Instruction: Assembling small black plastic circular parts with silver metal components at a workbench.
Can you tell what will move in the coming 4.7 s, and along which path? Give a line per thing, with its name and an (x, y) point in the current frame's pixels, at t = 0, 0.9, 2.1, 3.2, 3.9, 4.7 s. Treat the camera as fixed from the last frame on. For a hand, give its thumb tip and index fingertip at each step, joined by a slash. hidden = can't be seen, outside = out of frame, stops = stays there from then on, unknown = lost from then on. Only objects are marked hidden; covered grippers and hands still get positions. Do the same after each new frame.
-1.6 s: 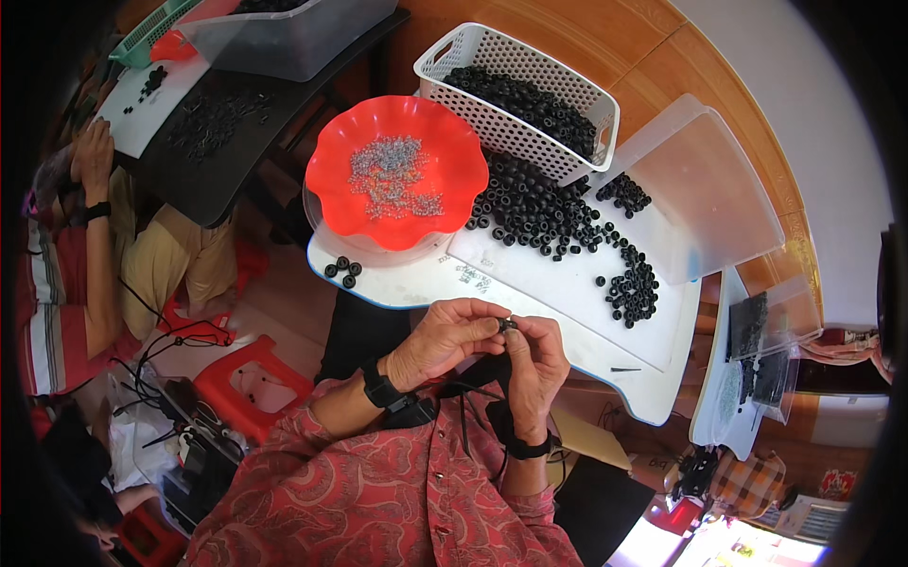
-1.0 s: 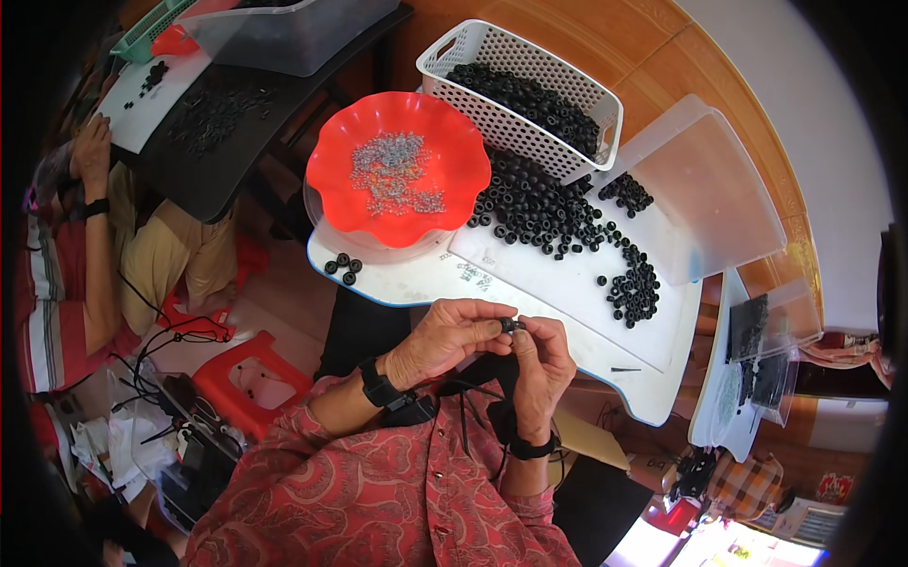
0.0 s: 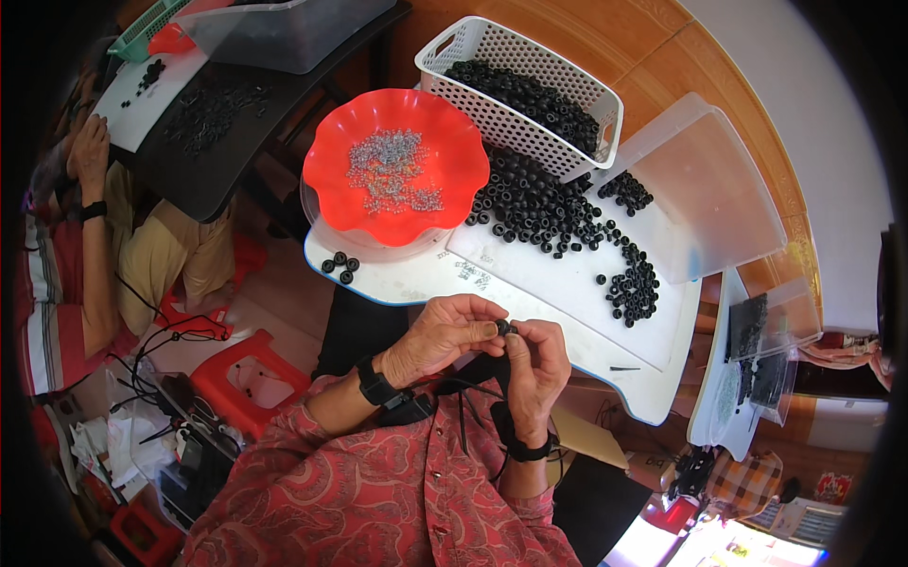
black plastic ring assembly: (504, 327) (503, 325) (476, 315) hidden hidden hidden
left hand: (490, 325)/(503, 310) (493, 323)/(506, 312) (470, 304)/(486, 305) (530, 153)/(545, 158) (568, 216)/(561, 219) (544, 280)/(538, 274)
right hand: (514, 334)/(517, 328) (509, 334)/(514, 325) (502, 340)/(506, 332) (557, 298)/(559, 294) (556, 298)/(558, 292) (553, 302)/(565, 287)

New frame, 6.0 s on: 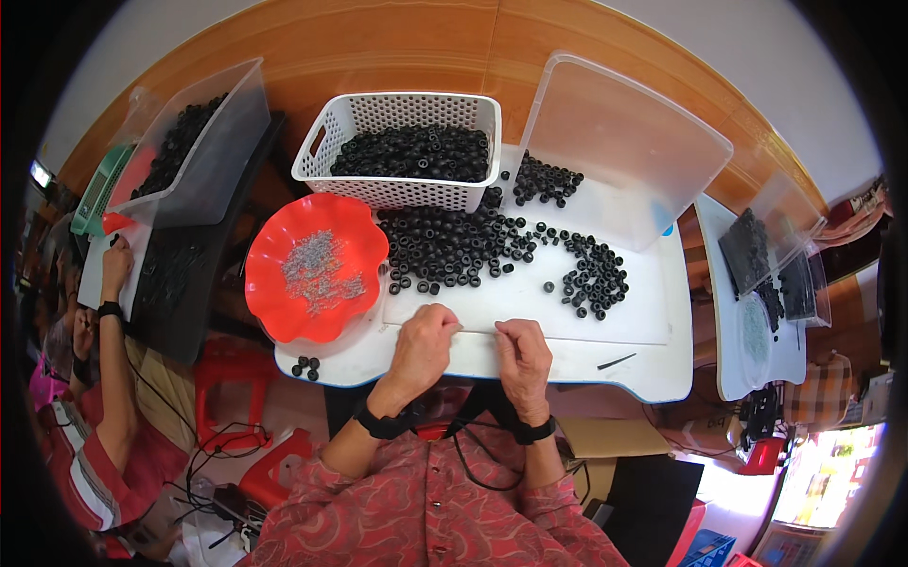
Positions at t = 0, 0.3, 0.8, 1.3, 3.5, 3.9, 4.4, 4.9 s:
black plastic ring: (495, 271) (495, 271) (495, 273) (496, 272) (494, 331) (493, 335) (479, 340) (481, 344)
left hand: (451, 325)/(447, 319) (492, 326)/(490, 326) (497, 281)/(494, 269) (506, 282)/(509, 267) (489, 335)/(497, 318) (486, 337)/(495, 322) (469, 340)/(482, 326) (467, 345)/(481, 331)
right hand: (504, 333)/(504, 323) (502, 334)/(502, 323) (507, 331)/(510, 325) (507, 330)/(511, 325) (504, 338)/(506, 325) (502, 342)/(504, 328) (492, 351)/(492, 339) (494, 357)/(502, 340)

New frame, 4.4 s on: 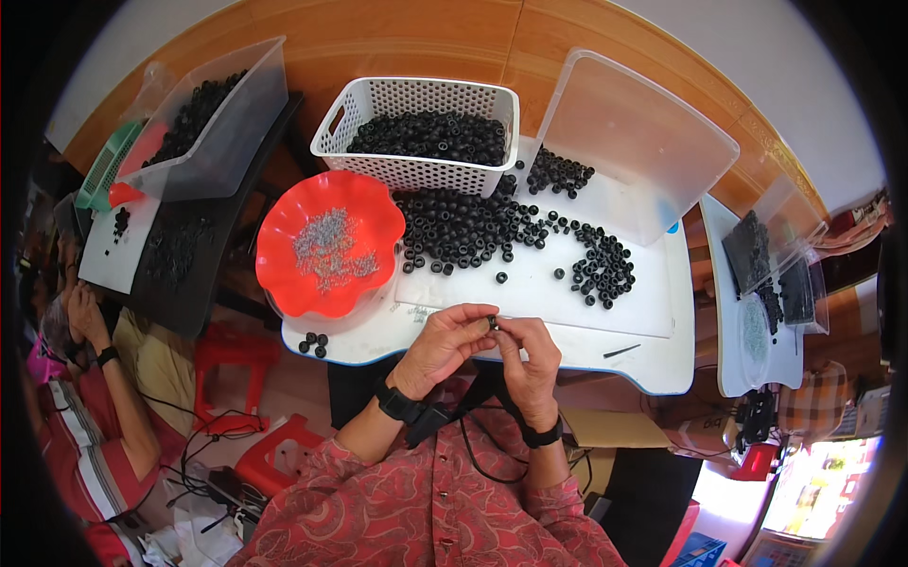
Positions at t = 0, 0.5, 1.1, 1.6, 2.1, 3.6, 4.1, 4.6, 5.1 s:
left hand: (481, 322)/(493, 309) (479, 326)/(493, 314) (479, 329)/(494, 316) (482, 329)/(496, 318) (479, 330)/(495, 318) (483, 335)/(496, 320) (483, 336)/(494, 322) stops

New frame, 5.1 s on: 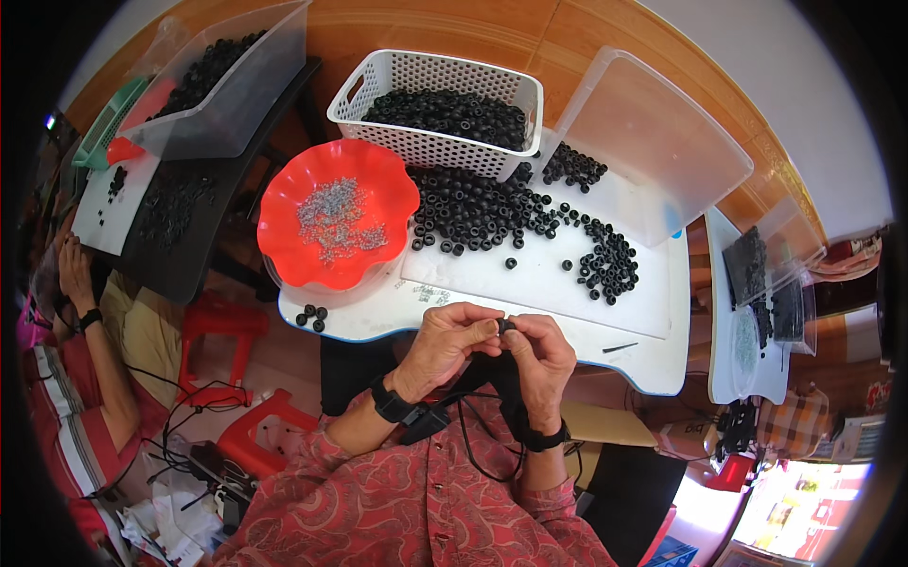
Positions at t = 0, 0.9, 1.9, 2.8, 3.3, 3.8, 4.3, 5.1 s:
black plastic ring: (502, 325) (499, 328) (494, 329) (491, 338) (484, 334) (477, 330) (471, 329) (466, 323)
left hand: (490, 324)/(498, 314) (486, 328)/(494, 316) (482, 329)/(493, 322) (481, 331)/(492, 322) (487, 336)/(494, 323) (462, 326)/(483, 317) (458, 323)/(481, 318) (446, 320)/(477, 309)
right hand: (511, 332)/(514, 321) (502, 338)/(506, 326) (495, 339)/(501, 331) (497, 341)/(498, 332) (494, 344)/(496, 334) (499, 340)/(502, 328) (491, 340)/(494, 328) (491, 341)/(488, 330)

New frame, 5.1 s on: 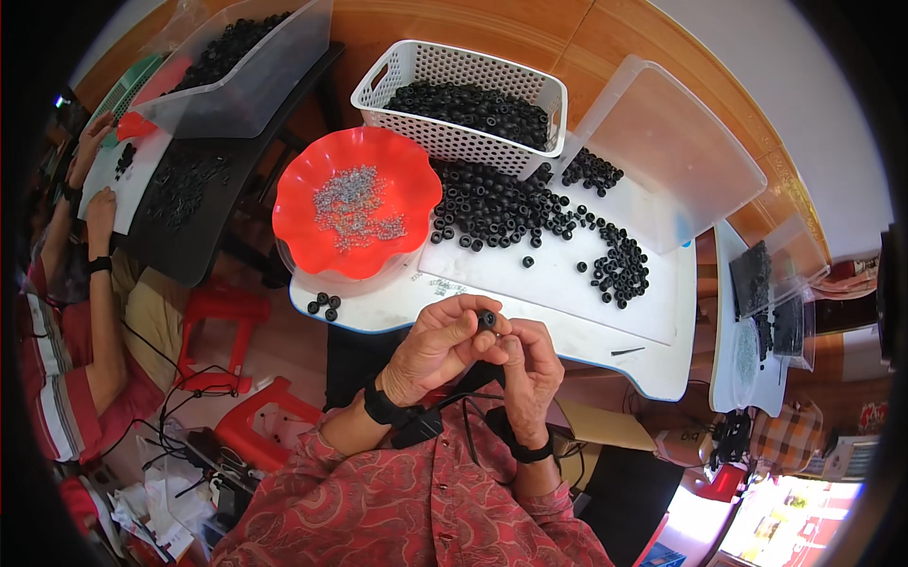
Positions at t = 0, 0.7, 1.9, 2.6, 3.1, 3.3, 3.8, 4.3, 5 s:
black plastic ring: (528, 261) (528, 261) (528, 261) (528, 261) (524, 265) (526, 269) hidden hidden (441, 310)
left hand: (467, 315)/(496, 305) (486, 326)/(502, 312) (505, 250)/(505, 240) (533, 224)/(529, 219) (522, 270)/(521, 259) (525, 273)/(525, 262) (529, 340)/(531, 333) (472, 353)/(478, 347) (429, 307)/(445, 295)
right hand: (507, 338)/(505, 327) (472, 330)/(491, 295) (545, 296)/(544, 292) (543, 294)/(543, 291) (540, 294)/(543, 290) (542, 295)/(545, 290) (545, 297)/(547, 291) (485, 306)/(489, 299) (467, 304)/(471, 303)

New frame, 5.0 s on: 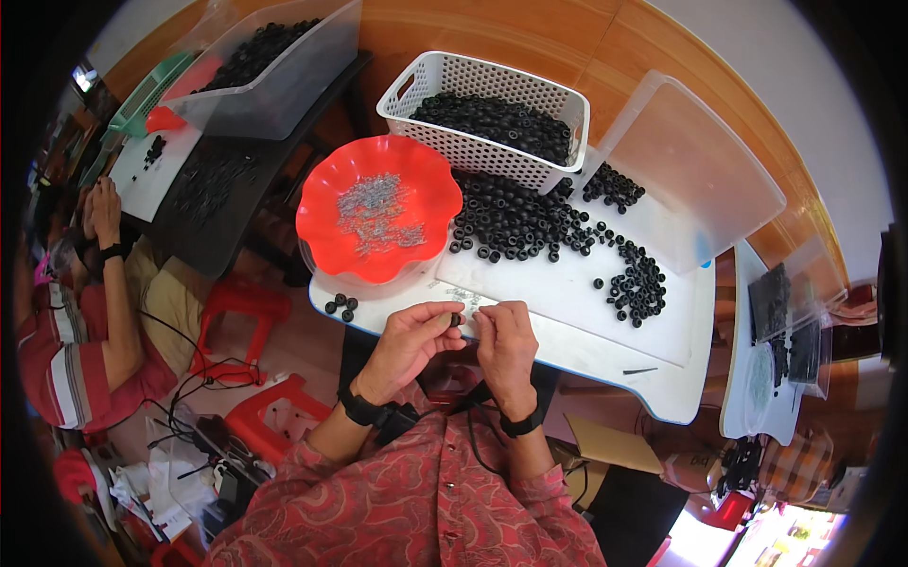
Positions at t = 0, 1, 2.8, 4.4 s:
black plastic ring: (455, 319) (477, 335) (507, 331) (511, 332)
small black plastic cap: hidden hidden (607, 305) (527, 324)
small silver metal spring: (472, 315) hidden (510, 334) (517, 331)
left hand: (443, 316)/(460, 305) (466, 329)/(482, 324) (496, 325)/(512, 321) (499, 326)/(517, 321)
right hand: (482, 315)/(486, 314) (486, 338)/(493, 337) (608, 312)/(612, 304) (529, 333)/(531, 318)

